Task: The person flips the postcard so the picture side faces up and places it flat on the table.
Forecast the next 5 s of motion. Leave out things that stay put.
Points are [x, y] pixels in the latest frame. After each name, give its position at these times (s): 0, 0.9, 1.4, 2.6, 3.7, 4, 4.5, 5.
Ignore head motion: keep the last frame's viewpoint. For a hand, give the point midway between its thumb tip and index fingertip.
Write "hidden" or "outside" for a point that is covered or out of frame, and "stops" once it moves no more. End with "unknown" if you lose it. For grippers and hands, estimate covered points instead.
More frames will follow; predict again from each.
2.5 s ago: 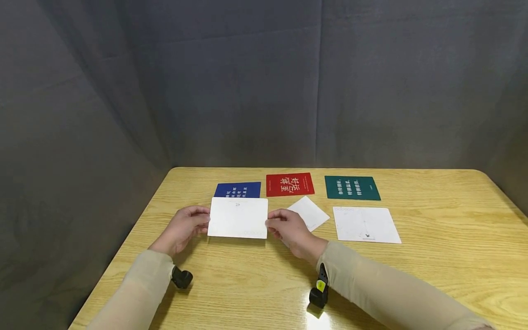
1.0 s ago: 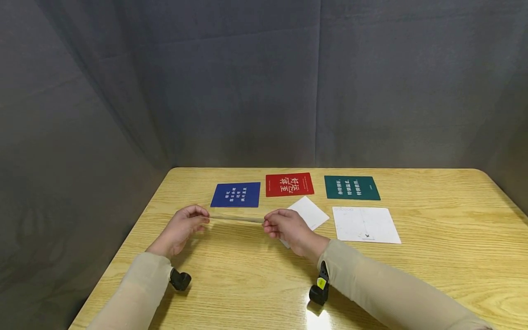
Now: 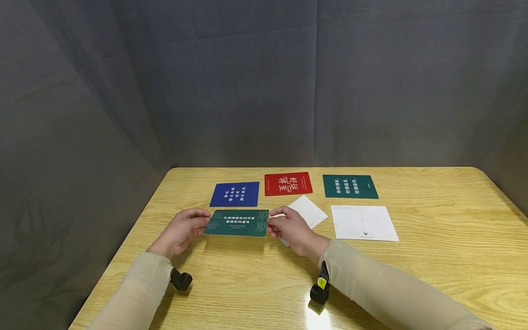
left hand: [216, 215] [212, 219] [209, 217] [216, 216] [254, 213] [264, 220] [274, 229] [277, 228]
right hand: [269, 216] [264, 224] [261, 230] [263, 226] [297, 207] [310, 202] [316, 201] [315, 203]

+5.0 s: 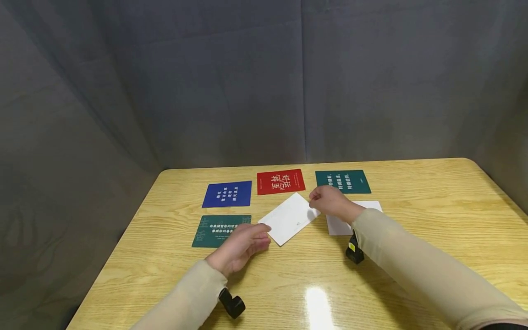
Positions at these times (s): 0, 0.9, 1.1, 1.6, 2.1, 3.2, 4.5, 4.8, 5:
white-backed blue postcard with two large characters: [289, 218] [288, 215] [283, 211] [283, 213] [282, 211] [281, 209] [282, 206] stops
left hand: [270, 227] [271, 224] [265, 220] [262, 221] [259, 218] [255, 215] [256, 210] stops

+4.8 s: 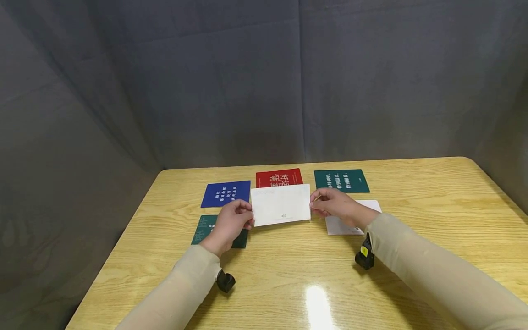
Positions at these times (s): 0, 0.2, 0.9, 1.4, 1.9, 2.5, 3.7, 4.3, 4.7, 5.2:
white-backed blue postcard with two large characters: [280, 204] [281, 204] [284, 205] [287, 213] [289, 220] [286, 225] stops
left hand: [255, 209] [255, 208] [256, 206] [255, 209] [259, 210] [263, 213] [271, 212] [291, 206] [305, 205] [316, 205]
right hand: [309, 202] [310, 201] [312, 203] [311, 205] [312, 209] [311, 216] [313, 215] [333, 208] [342, 206] [355, 206]

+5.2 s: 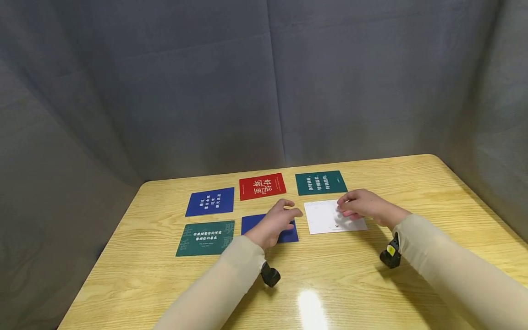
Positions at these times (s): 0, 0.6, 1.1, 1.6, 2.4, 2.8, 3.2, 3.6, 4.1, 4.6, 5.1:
white-backed orange postcard: [335, 215] [335, 215] [335, 215] [333, 215] [334, 211] [334, 210] [333, 211] [331, 211] [329, 208] [325, 204] [325, 201]
left hand: [298, 205] [306, 206] [308, 204] [308, 205] [303, 208] [303, 207] [303, 207] [303, 210] [301, 209] [298, 205] [297, 202]
right hand: [335, 205] [353, 202] [356, 203] [352, 202] [353, 199] [353, 200] [352, 200] [351, 202] [350, 198] stops

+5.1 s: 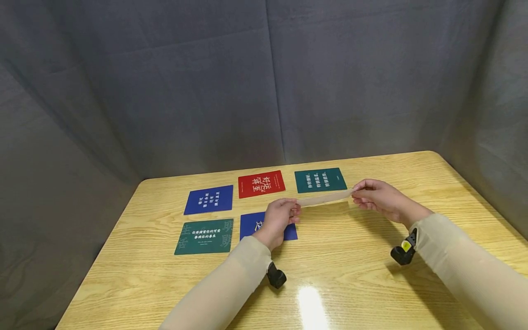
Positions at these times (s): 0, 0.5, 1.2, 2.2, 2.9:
white-backed orange postcard: [324, 199] [328, 203] [329, 209] [333, 215] [335, 217]
left hand: [296, 200] [299, 204] [298, 206] [306, 211] [307, 212]
right hand: [347, 192] [349, 195] [350, 202] [353, 208] [355, 209]

